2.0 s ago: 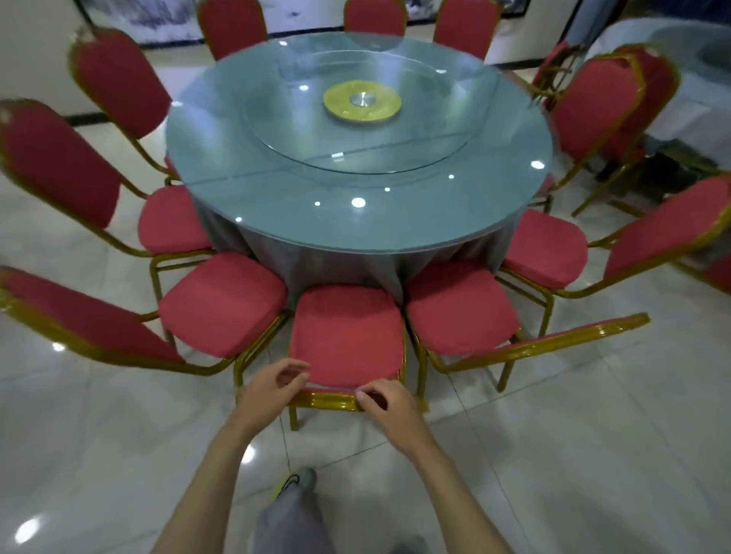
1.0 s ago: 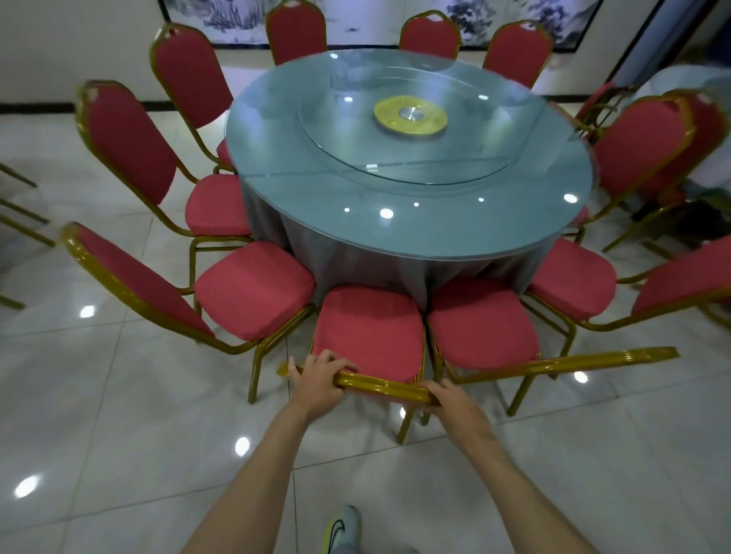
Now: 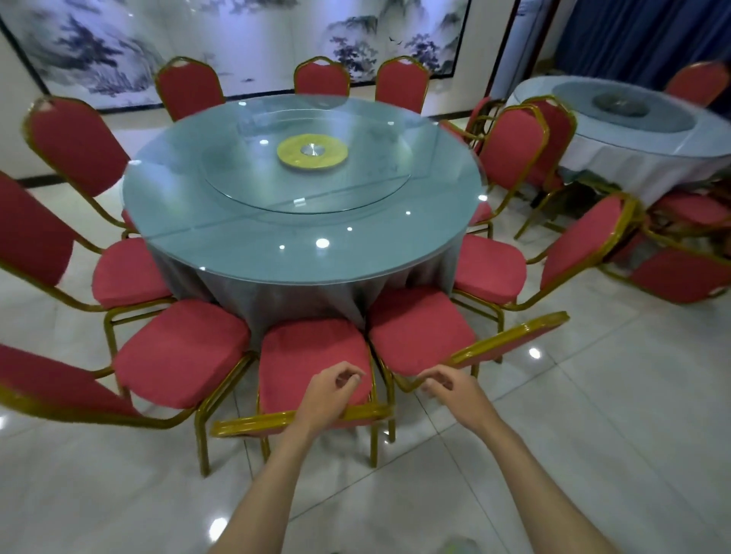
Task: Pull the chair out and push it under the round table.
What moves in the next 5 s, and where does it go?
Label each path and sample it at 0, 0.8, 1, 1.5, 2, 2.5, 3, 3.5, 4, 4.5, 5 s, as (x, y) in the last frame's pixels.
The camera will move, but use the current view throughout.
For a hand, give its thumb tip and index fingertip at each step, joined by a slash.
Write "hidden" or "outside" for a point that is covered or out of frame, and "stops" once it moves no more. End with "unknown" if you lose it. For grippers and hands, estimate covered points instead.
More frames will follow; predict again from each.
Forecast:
red chair with gold frame: (428, 339) (445, 326) (443, 325) (431, 333) (448, 332) (459, 335) (450, 342) stops
left hand: (357, 378)/(366, 379) (525, 345)/(528, 332) (526, 343)/(525, 326) (522, 335)/(522, 324) (568, 332)/(567, 321) (569, 345)/(569, 342) (555, 347)/(557, 339) (561, 343)/(568, 327) (576, 325)/(586, 317) (611, 280)/(622, 273) (651, 227)/(656, 223)
right hand: (427, 382)/(418, 381) (590, 333)/(582, 329) (573, 320)/(566, 312) (544, 330)/(537, 324) (578, 317)/(572, 317) (605, 316)/(598, 315) (593, 316)/(582, 310) (587, 317)/(579, 311) (616, 291)/(610, 290) (637, 261)/(631, 261) (677, 218)/(671, 217)

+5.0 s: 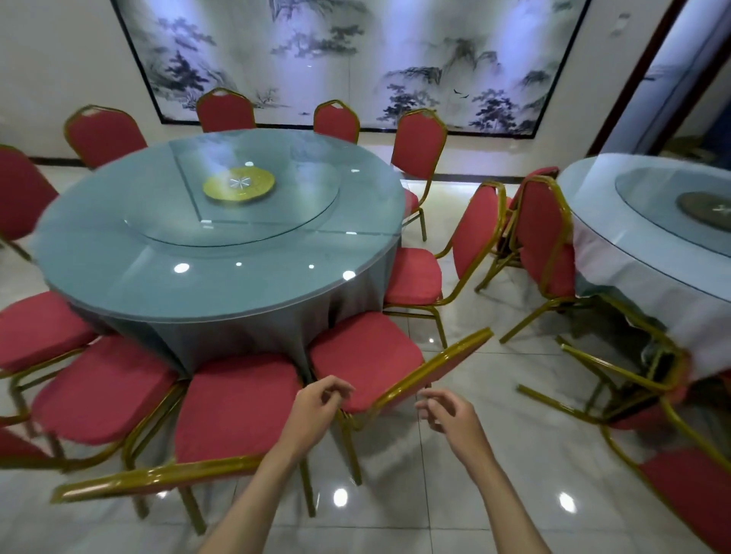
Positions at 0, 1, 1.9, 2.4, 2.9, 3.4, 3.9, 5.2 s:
red chair with gold frame: (377, 366) (377, 366) (379, 367) (380, 365) (383, 361) (377, 358) (382, 350) (390, 352)
left hand: (338, 398)/(353, 395) (397, 294)/(411, 287) (464, 352)/(450, 359) (467, 355)/(448, 352) (484, 341)/(466, 350) (478, 336)/(464, 345) (487, 323)/(481, 322) (502, 228)/(506, 226)
right hand: (431, 403)/(420, 397) (450, 281)/(442, 282) (485, 348)/(468, 339) (494, 332)/(481, 329) (497, 325)/(493, 332) (488, 319)/(487, 328) (502, 308)/(488, 301) (524, 218)/(520, 219)

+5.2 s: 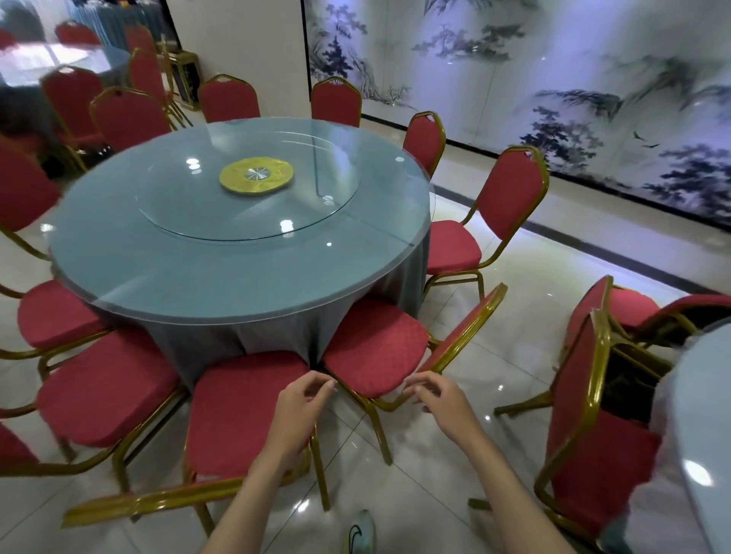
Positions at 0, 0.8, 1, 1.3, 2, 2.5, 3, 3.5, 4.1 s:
left hand: (334, 386)/(340, 388) (399, 282)/(404, 282) (413, 267)/(418, 267) (420, 250)/(426, 250) (386, 271)/(390, 270) (389, 269)/(393, 266) (442, 269)/(443, 265) (478, 296)/(471, 323) (484, 295)/(492, 316)
right hand: (417, 388)/(406, 386) (452, 260)/(445, 260) (452, 249)/(444, 248) (439, 243)/(433, 244) (418, 262)/(413, 265) (413, 248)/(410, 250) (448, 244)/(448, 247) (508, 281)/(493, 291) (507, 291)/(490, 295)

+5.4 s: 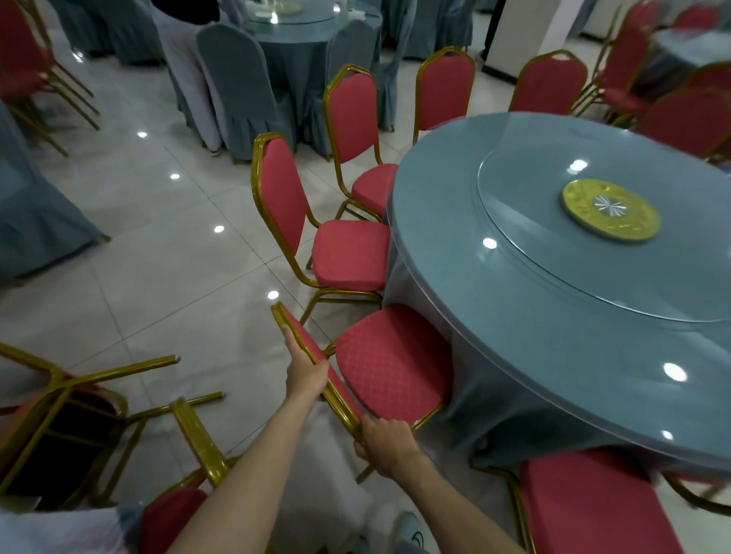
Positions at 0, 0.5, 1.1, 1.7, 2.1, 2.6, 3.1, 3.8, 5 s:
red chair with gold frame: (600, 511) (600, 511) (600, 511) (600, 511) (600, 511) (600, 511) (600, 511) (600, 511) outside
left hand: (326, 359)/(282, 323) (331, 359)/(290, 322) (364, 392)/(366, 377) (585, 523)/(602, 525) outside outside outside outside outside
right hand: (358, 436)/(370, 431) (364, 433)/(368, 422) (424, 435)/(419, 428) outside outside outside outside outside outside

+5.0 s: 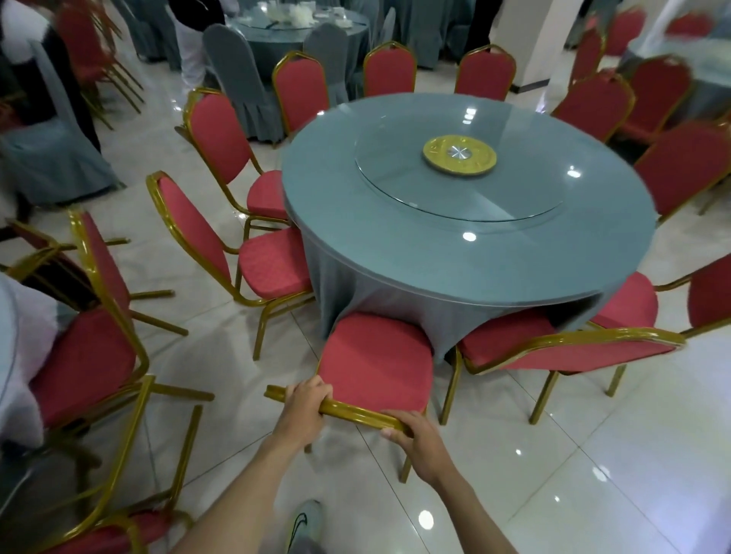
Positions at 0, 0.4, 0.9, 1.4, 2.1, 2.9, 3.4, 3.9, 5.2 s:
red chair with gold frame: (371, 375) (364, 355) (367, 345) (371, 339) (371, 334) (370, 343) stops
left hand: (310, 410)/(324, 410) (293, 366)/(305, 363) (297, 340)/(310, 336) (310, 329)/(318, 326) (307, 330)/(318, 322) (414, 342)/(423, 344) (522, 355)/(539, 358) (565, 319)/(580, 320) (623, 382)/(639, 365)
right hand: (380, 428)/(378, 412) (351, 384)/(356, 374) (352, 356)/(357, 352) (357, 339)/(369, 340) (366, 362)/(386, 347) (492, 399)/(481, 391) (637, 423)/(622, 413) (660, 338)/(650, 331) (670, 369)/(661, 360)

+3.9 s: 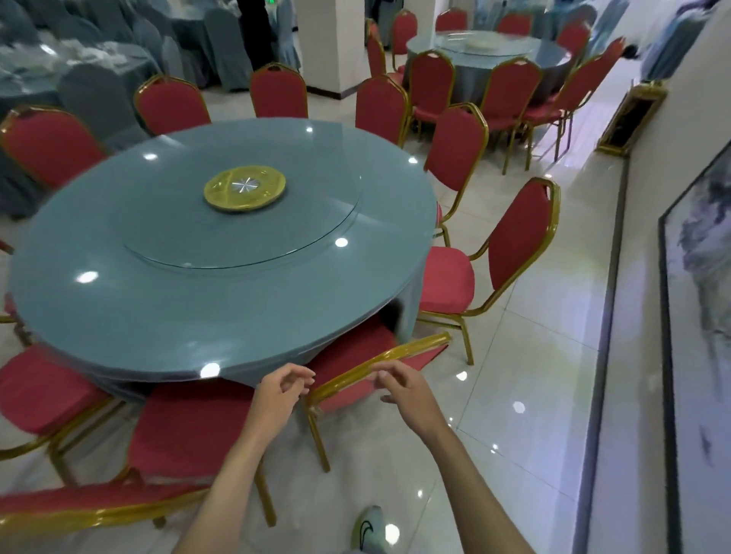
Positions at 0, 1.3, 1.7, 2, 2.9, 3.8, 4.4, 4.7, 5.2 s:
red chair with gold frame: (360, 366) (363, 381) (370, 394) (373, 403) (383, 422) (390, 434) (392, 444) (397, 449) (421, 469)
left hand: (300, 382)/(312, 380) (393, 415)/(399, 393) (397, 452)/(423, 426) (402, 479)/(432, 472) (445, 548)/(464, 542) outside outside outside outside
right hand: (384, 375)/(372, 371) (432, 381)/(423, 374) (458, 409)/(453, 410) (471, 432)/(462, 435) (503, 505)/(490, 503) outside/(538, 553) outside outside outside

